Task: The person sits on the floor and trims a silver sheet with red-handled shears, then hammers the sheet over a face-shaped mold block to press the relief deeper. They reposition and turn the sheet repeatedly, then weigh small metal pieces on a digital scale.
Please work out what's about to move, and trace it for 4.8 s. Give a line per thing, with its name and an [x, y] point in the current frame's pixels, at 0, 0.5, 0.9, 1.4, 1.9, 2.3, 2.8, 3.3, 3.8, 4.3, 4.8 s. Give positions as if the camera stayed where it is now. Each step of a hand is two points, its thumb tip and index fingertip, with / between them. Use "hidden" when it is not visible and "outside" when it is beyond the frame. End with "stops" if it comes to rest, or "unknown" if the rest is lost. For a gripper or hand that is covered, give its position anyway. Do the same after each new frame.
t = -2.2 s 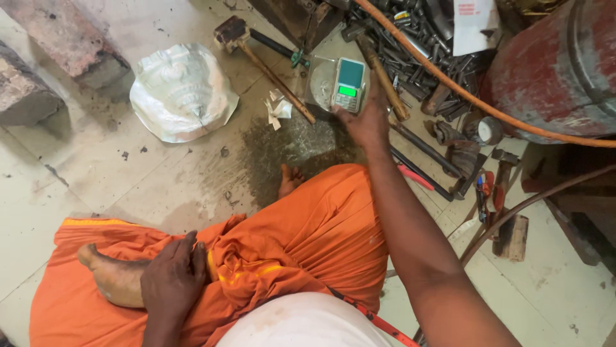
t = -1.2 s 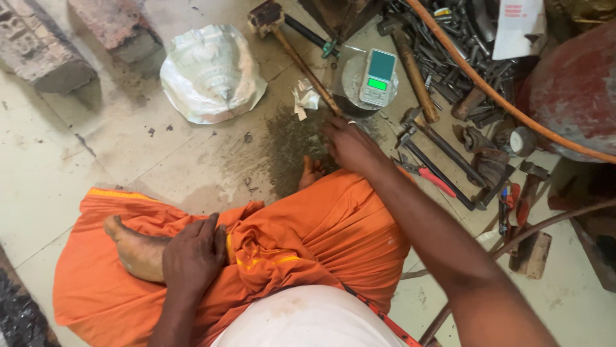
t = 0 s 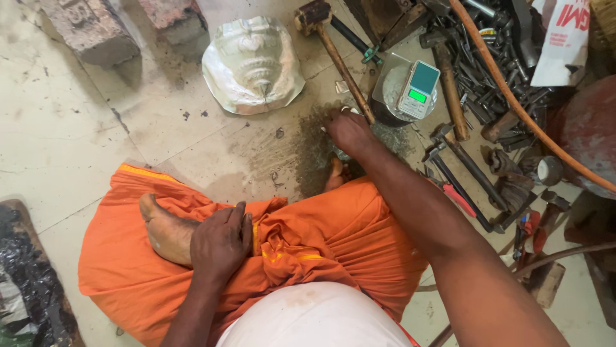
folded silver strip: [327, 128] [320, 131] [308, 178] [306, 177] [306, 182] [306, 188] [306, 196] [310, 186] [312, 191] [305, 192] [302, 203]
left hand: [249, 215]/[242, 203] [252, 201]/[245, 190] [306, 179]/[312, 184] [302, 184]/[302, 180] [303, 187]/[293, 143] [300, 194]/[299, 139] [300, 198]/[292, 139] [296, 171]/[294, 144] [297, 194]/[303, 187] [299, 199]/[298, 189] [289, 199]/[293, 194]
right hand: [334, 129]/[330, 126] [322, 129]/[321, 124] [313, 173]/[309, 153] [300, 205]/[310, 159] [301, 203]/[323, 156] [306, 211]/[304, 171] [304, 208]/[297, 181] [324, 189]/[306, 179] [323, 185]/[312, 191] [311, 189]/[304, 184] [311, 210]/[310, 193]

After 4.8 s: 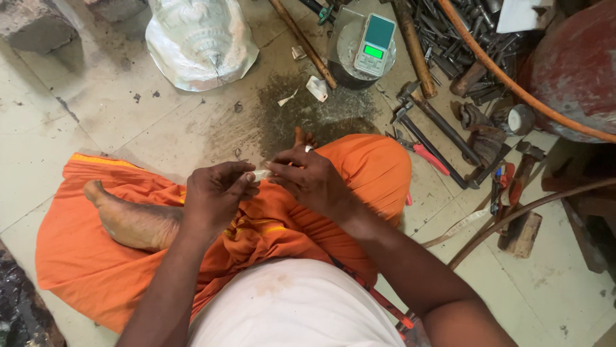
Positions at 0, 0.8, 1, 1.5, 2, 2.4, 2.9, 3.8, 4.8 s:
folded silver strip: [260, 174] [395, 23] [386, 28] [380, 30] stops
thin silver sliver: [288, 98] [288, 98] [288, 98] [288, 98] [288, 98] [288, 98] [285, 104] [389, 17] [374, 29]
left hand: [250, 173]/[255, 168] [195, 210]/[190, 193] [193, 208]/[187, 189] stops
right hand: [271, 180]/[267, 163] [400, 34]/[408, 27] [393, 40]/[399, 33] [390, 51]/[401, 43] [299, 152]/[300, 152] [300, 153]/[299, 156] [296, 99]/[291, 100] [392, 20]/[398, 13] [428, 35]/[430, 24]

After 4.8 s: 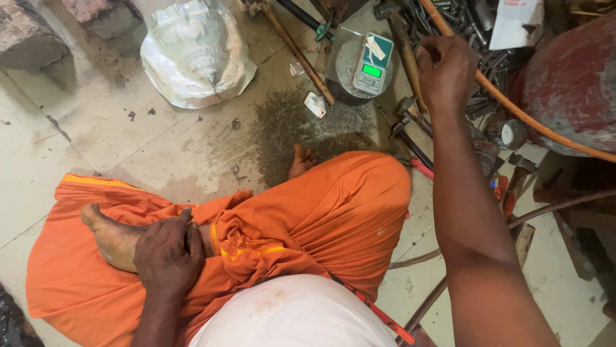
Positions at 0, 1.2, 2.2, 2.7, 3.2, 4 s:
right hand: [424, 53]/[426, 43] [377, 74]/[383, 69] [379, 75]/[385, 69] [380, 77]/[387, 70] [390, 65]/[395, 64] [324, 149]/[328, 146]

